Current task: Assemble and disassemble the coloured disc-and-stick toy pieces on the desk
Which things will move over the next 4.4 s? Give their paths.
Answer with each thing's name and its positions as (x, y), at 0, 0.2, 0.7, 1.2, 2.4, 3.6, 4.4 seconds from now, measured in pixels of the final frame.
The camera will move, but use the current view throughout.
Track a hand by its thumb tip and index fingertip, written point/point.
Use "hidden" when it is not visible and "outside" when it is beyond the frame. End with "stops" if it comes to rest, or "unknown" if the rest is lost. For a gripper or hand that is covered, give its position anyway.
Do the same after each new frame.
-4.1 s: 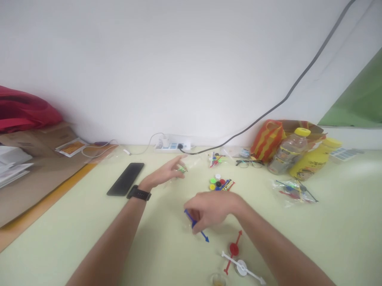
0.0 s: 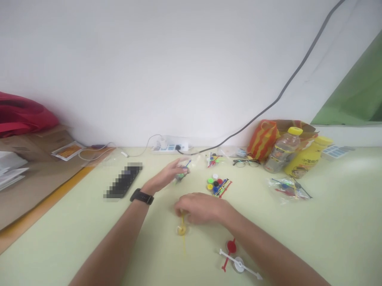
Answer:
clear zip bag: (185, 169) (178, 174) (179, 170) (199, 188) (184, 184) (203, 195) (192, 190)
blue disc-and-stick spinner: (184, 168) (180, 172) (178, 170) (188, 186) (181, 186) (196, 199) (188, 191)
yellow disc-and-stick spinner: (182, 230) (180, 231) (182, 198) (227, 147) (190, 187) (206, 200) hidden
white disc-and-stick spinner: (239, 265) (239, 265) (239, 265) (239, 265) (239, 265) (216, 171) hidden
red disc-and-stick spinner: (232, 246) (232, 246) (232, 246) (232, 246) (232, 246) (232, 246) (216, 223)
left hand: (188, 169)/(190, 160) (183, 162)/(188, 162) (181, 158)/(183, 166) (202, 193)/(199, 177) (197, 189)/(193, 177) (213, 211)/(210, 191) (206, 198)/(201, 187)
right hand: (190, 222)/(182, 222) (184, 236)/(175, 233) (187, 210)/(180, 200) (220, 153)/(215, 144) (225, 224)/(223, 216) (215, 169)/(214, 167) (213, 219)/(206, 220)

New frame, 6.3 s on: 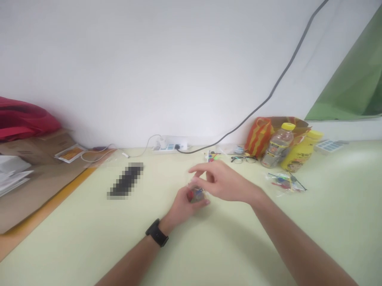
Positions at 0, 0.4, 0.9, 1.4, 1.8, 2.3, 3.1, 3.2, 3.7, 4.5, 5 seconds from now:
clear zip bag: (198, 191) (206, 191) (213, 216) (216, 225) (214, 223) (217, 226) (215, 226) (214, 226) (214, 222) (215, 221) (214, 219)
green disc-and-stick spinner: hidden hidden hidden (215, 236) (210, 233) (215, 238) (212, 235) (212, 236) (211, 231) (211, 229) (210, 226)
blue disc-and-stick spinner: hidden hidden (213, 215) (216, 224) (212, 222) (216, 226) (213, 224) (213, 225) (213, 220) (212, 218) (212, 216)
yellow disc-and-stick spinner: hidden hidden (223, 223) (226, 236) (222, 235) (226, 237) (223, 236) (222, 236) (222, 231) stops
red disc-and-stick spinner: hidden hidden hidden (207, 230) (203, 227) (208, 231) (205, 230) (204, 230) (204, 224) (205, 222) (205, 220)
left hand: (210, 200)/(206, 192) (214, 207)/(212, 195) (216, 205)/(218, 201) (212, 203)/(212, 210) (208, 202)/(207, 199) (205, 198)/(207, 199) (209, 200)/(207, 197) (209, 200)/(206, 199) (206, 197)/(206, 197) (208, 198)/(206, 197) (208, 199)/(206, 193)
right hand: (197, 179)/(189, 176) (224, 143)/(221, 144) (222, 199)/(218, 188) (223, 196)/(222, 197) (223, 195)/(221, 197) (226, 197)/(221, 198) (223, 195)/(220, 195) (222, 197)/(219, 194) (222, 197)/(218, 196) (222, 197)/(220, 196) (223, 197)/(219, 193)

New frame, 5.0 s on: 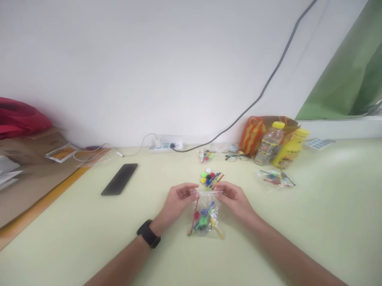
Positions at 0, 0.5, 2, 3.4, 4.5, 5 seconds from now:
clear zip bag: (207, 214) (206, 215) (206, 228) (202, 232) hidden (304, 213)
green disc-and-stick spinner: (203, 222) (203, 221) (204, 230) (200, 235) hidden (307, 207)
blue disc-and-stick spinner: (205, 212) (205, 211) (205, 223) (202, 226) hidden hidden
yellow disc-and-stick spinner: (214, 224) (214, 223) (214, 233) (211, 237) hidden hidden
red disc-and-stick spinner: (196, 215) (197, 215) (196, 224) (192, 229) hidden (295, 202)
left hand: (201, 195)/(200, 190) (201, 194)/(201, 193) (206, 201)/(205, 208) (203, 200)/(202, 201) (205, 203)/(202, 204) (205, 203)/(202, 204)
right hand: (215, 194)/(212, 190) (214, 193)/(211, 191) (208, 203)/(208, 208) (210, 207)/(221, 213) unknown

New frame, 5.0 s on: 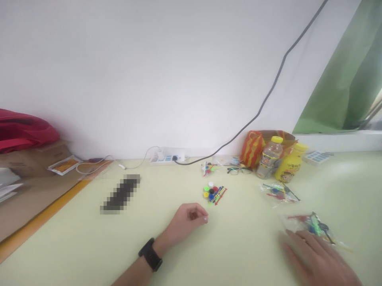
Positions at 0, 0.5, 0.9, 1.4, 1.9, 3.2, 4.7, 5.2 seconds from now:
yellow disc: (206, 195) (206, 195) (201, 199) (194, 205) (187, 211) (196, 211) hidden (212, 217)
white disc: (211, 184) (211, 184) (198, 203) (215, 210) stops
black disc: (211, 191) (211, 191) (204, 200) (195, 213) (205, 209) stops
red disc: (215, 189) (215, 189) (214, 201) (211, 219) stops
blue arrow stick: (218, 195) (218, 195) (203, 223) (211, 229) (214, 234) stops
red arrow stick: (221, 196) (221, 196) (223, 208) (228, 228) hidden (233, 233) stops
yellow arrow stick: (219, 195) (219, 195) (205, 225) (222, 221) (223, 226) (217, 232) (217, 230) (219, 218)
left hand: (210, 219)/(207, 221) (199, 205)/(197, 198) (201, 208)/(199, 195) (200, 219)/(207, 205) (195, 204)/(196, 205) (198, 213)/(200, 211) (208, 222)/(220, 218) (211, 223)/(217, 212)
right hand: (285, 253)/(279, 242) (220, 210)/(223, 184) (194, 234)/(191, 206) (213, 229)/(208, 207) (219, 215)/(217, 220) (223, 224)/(223, 228) (224, 227)/(223, 232) (223, 220)/(222, 222)

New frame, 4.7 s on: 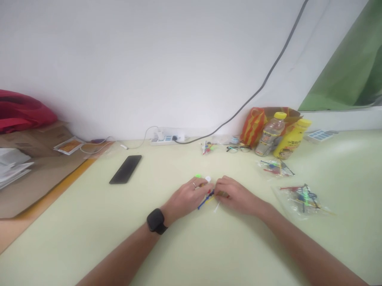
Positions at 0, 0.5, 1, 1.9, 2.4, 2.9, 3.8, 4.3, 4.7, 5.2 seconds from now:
yellow disc: hidden (207, 187) (205, 186) (207, 189) (208, 184) (179, 160) (174, 162) stops
yellow arrow stick: (211, 198) (213, 187) (212, 185) (210, 188) (209, 189) (179, 161) (175, 160) stops
white arrow stick: (217, 206) (217, 206) (217, 206) (217, 206) (217, 206) (217, 206) (219, 204) (213, 206) (212, 207) (212, 192)
left hand: (203, 192)/(215, 188) (206, 192)/(212, 183) (208, 190)/(212, 186) (209, 192)/(209, 191) (207, 186)/(209, 183) (177, 161)/(177, 159) (179, 170)/(179, 167) (208, 197)/(215, 187) (202, 187)/(208, 183) (205, 186)/(205, 179)
right hand: (218, 196)/(217, 199) (217, 190)/(217, 192) (215, 190)/(206, 187) (215, 187)/(212, 190) (220, 182)/(216, 180) (220, 175)/(226, 193) (224, 190)/(218, 191) (222, 202)/(218, 205) (220, 205)/(218, 207) (214, 192)/(217, 194)

